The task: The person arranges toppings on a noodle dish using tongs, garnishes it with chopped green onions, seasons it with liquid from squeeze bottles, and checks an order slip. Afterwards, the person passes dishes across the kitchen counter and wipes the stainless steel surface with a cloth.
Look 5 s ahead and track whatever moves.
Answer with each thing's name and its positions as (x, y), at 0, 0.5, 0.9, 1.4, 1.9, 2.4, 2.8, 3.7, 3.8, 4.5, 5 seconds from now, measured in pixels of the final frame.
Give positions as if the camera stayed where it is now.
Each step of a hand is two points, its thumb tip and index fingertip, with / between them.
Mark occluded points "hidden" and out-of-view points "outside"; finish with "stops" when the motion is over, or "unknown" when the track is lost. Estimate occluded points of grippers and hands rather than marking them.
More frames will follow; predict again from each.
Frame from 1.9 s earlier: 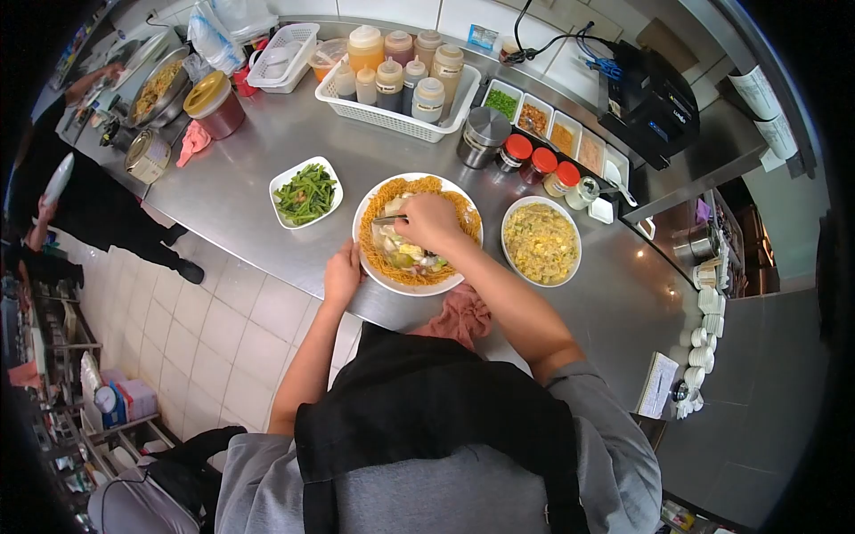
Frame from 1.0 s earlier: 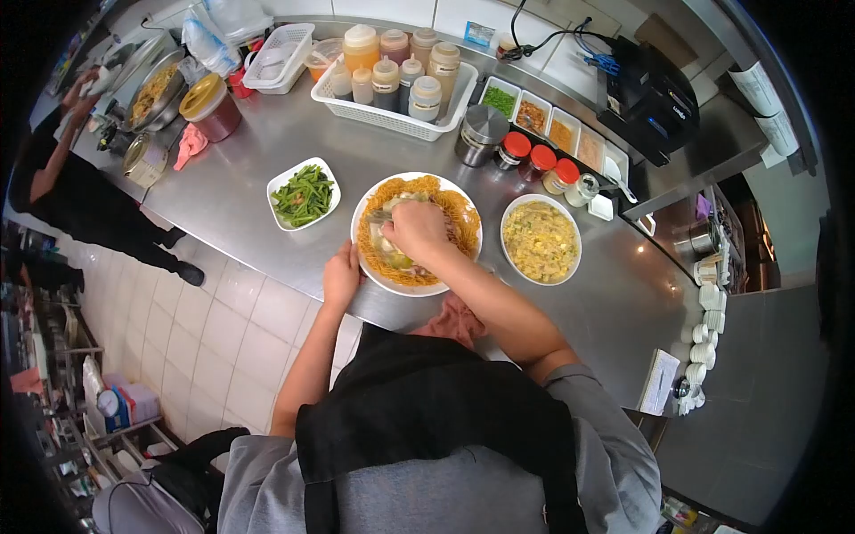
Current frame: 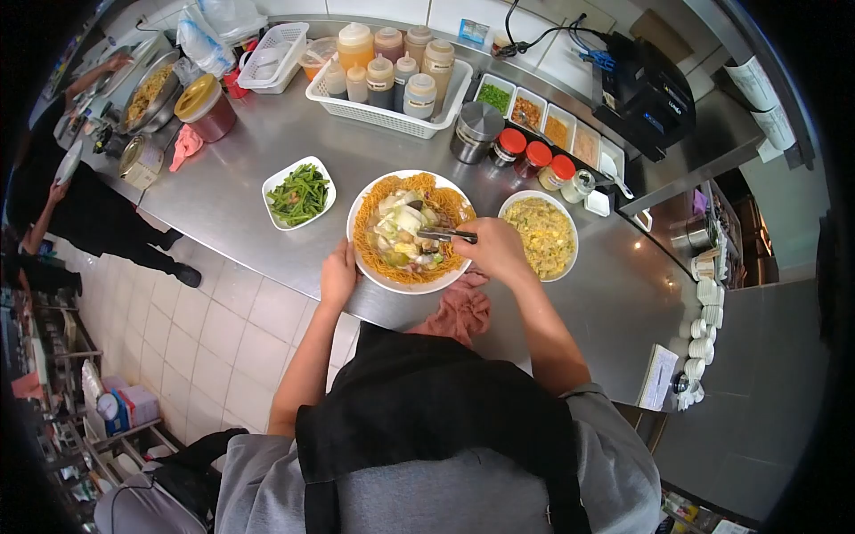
metal tongs: (446, 234) (420, 186) (418, 184) (424, 184) (420, 189) (439, 191) (433, 218) (455, 186) (473, 185) (618, 163) (477, 222)
right hand: (458, 243)/(462, 234) (431, 191)/(442, 187) (428, 190)/(433, 184) (433, 191)/(441, 184) (430, 192)/(439, 189) (456, 199)/(457, 191) (447, 222)/(454, 218) (463, 193)/(470, 187) (485, 190)/(493, 184) (624, 165)/(630, 173) (500, 229)/(499, 219)

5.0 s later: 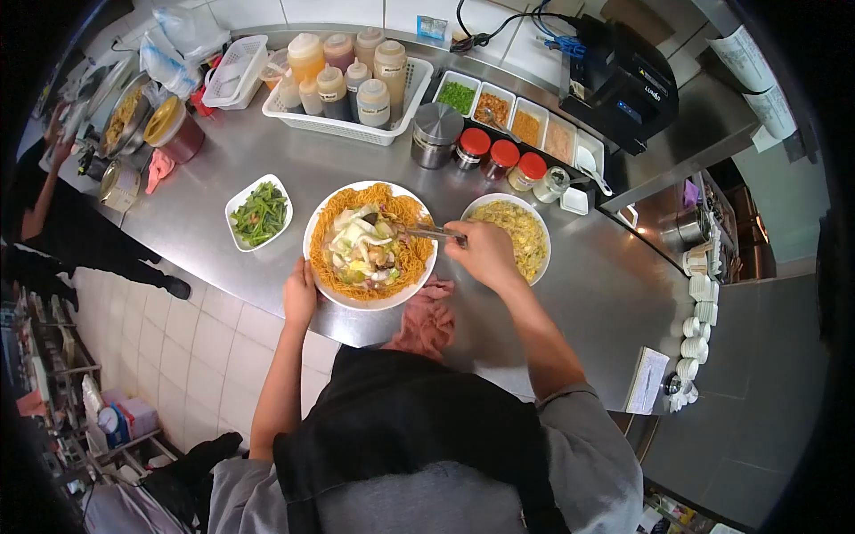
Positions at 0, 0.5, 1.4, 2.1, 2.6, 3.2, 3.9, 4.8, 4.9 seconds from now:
metal tongs: (433, 234) (427, 228) (417, 231) (598, 164) (587, 159) stops
small metal spoon: (498, 125) (498, 125) (498, 125) (498, 125) (498, 125) (488, 105) (505, 89) (465, 82) (468, 83)
right hand: (450, 243)/(451, 231) (442, 236)/(439, 225) (437, 240)/(441, 238) (604, 170)/(610, 176) (548, 142)/(554, 144) (506, 111)/(506, 116) (526, 113)/(531, 114) (479, 91)/(480, 89) (473, 97)/(477, 96)

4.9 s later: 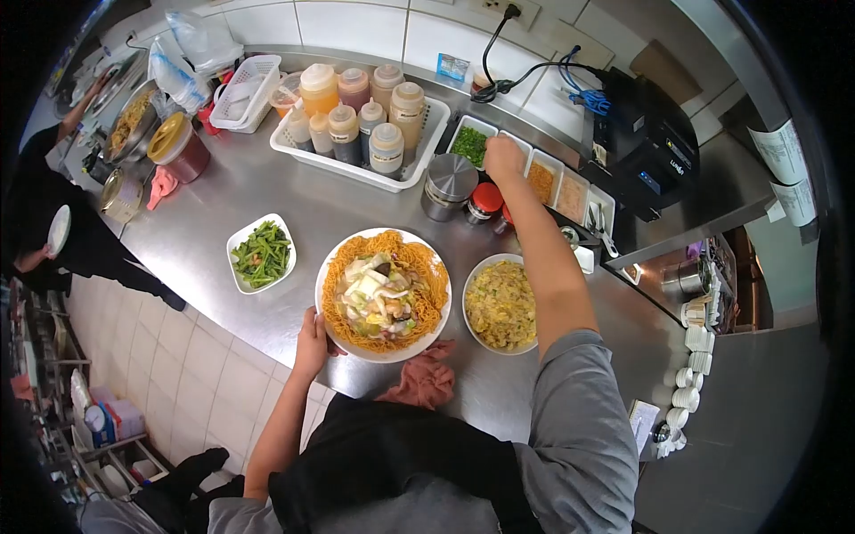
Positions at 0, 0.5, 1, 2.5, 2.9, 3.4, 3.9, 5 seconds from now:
small metal spoon: (489, 141) (503, 147) (418, 241) (490, 159) (484, 139) hidden hidden hidden
right hand: (490, 149)/(494, 147) (508, 147)/(508, 146) (448, 249)/(443, 245) (515, 176)/(512, 172) (498, 153)/(495, 146) (414, 120)/(416, 110) (330, 112)/(345, 89) (365, 133)/(375, 104)

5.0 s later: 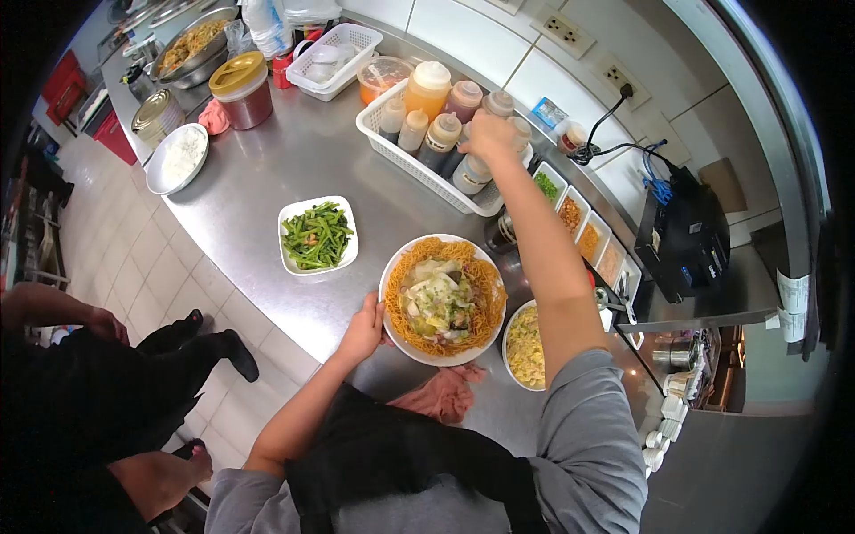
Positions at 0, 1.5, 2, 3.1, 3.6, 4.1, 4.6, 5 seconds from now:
slim squeeze bottle of dark sauce: (461, 147) (488, 354) (493, 319) (462, 145) (459, 155) stops
slim squeeze bottle of amber liquid: (413, 132) (413, 132) (413, 132) (413, 132) (411, 125) (410, 127) (544, 253) (487, 318)
right hand: (465, 149)/(481, 125) (482, 372)/(494, 341) (488, 338)/(501, 307) (451, 137)/(485, 116) (394, 135)/(418, 112) (394, 131)/(420, 109) (541, 251)/(554, 218) (499, 337)/(490, 322)

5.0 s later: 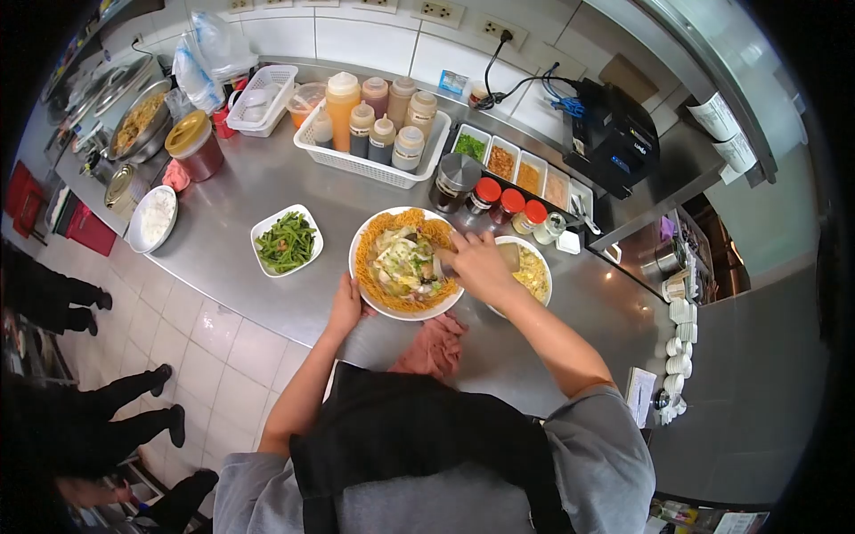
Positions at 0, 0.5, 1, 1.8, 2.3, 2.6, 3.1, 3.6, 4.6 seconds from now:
slim squeeze bottle of amber liquid: (448, 260) (413, 146) (343, 138) stops
square white dish of green vegetables: (286, 242) (286, 242) (286, 242) (285, 244) (381, 293) (427, 321) (434, 323) (426, 306) (340, 279)
pink cloth: (433, 347) (433, 347) (433, 347) (426, 349) (443, 350) (461, 347) (441, 369) (450, 355) (424, 358)
left hand: (357, 276)/(361, 276) (296, 319)/(304, 313) (261, 282)/(263, 277) (267, 267)/(273, 267) (347, 325)/(356, 313) (391, 344)/(398, 324) (404, 346)/(402, 315) (397, 333)/(392, 305) (316, 319)/(323, 303)
right hand: (459, 267)/(447, 257) (399, 155)/(415, 123) (334, 136)/(342, 108) (459, 328)/(462, 321) (509, 314)/(501, 314) (499, 304)/(495, 303) (475, 301)/(484, 298) (489, 313)/(491, 310) (463, 354)/(464, 355)

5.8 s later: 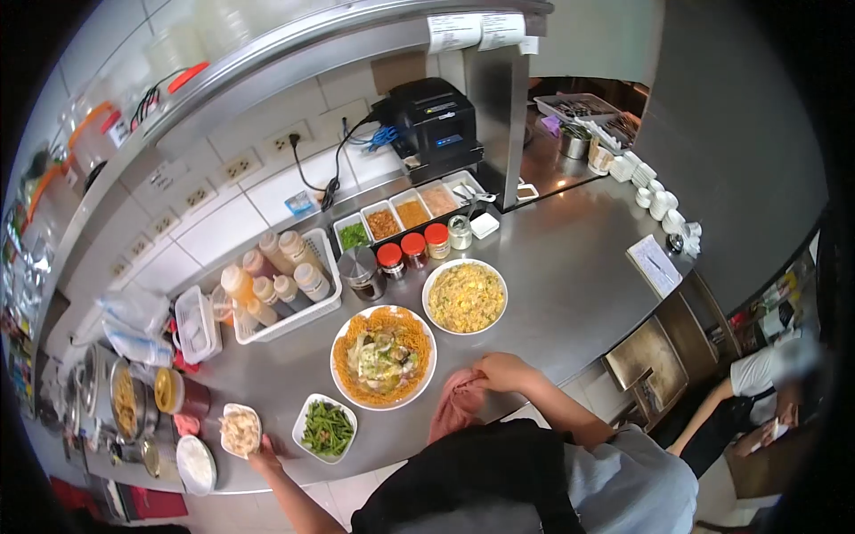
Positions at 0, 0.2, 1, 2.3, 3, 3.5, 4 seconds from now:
small white dish of pale meat pieces: (240, 431) (241, 431) (256, 430) stops
white bowl of fried rice: (465, 296) (465, 296) (465, 296) (538, 271) (560, 239) stops
left hand: (243, 441)/(247, 432) (243, 445)/(248, 436) (259, 453)/(266, 446) (261, 453)/(277, 454) (272, 464)/(279, 460) (301, 465)/(290, 464) (307, 459)/(291, 456)
right hand: (476, 384)/(479, 376) (488, 383)/(488, 376) (488, 380)/(492, 375) (555, 294)/(550, 290) (538, 272)/(529, 276) (430, 356)/(427, 352) (429, 355)/(424, 355)

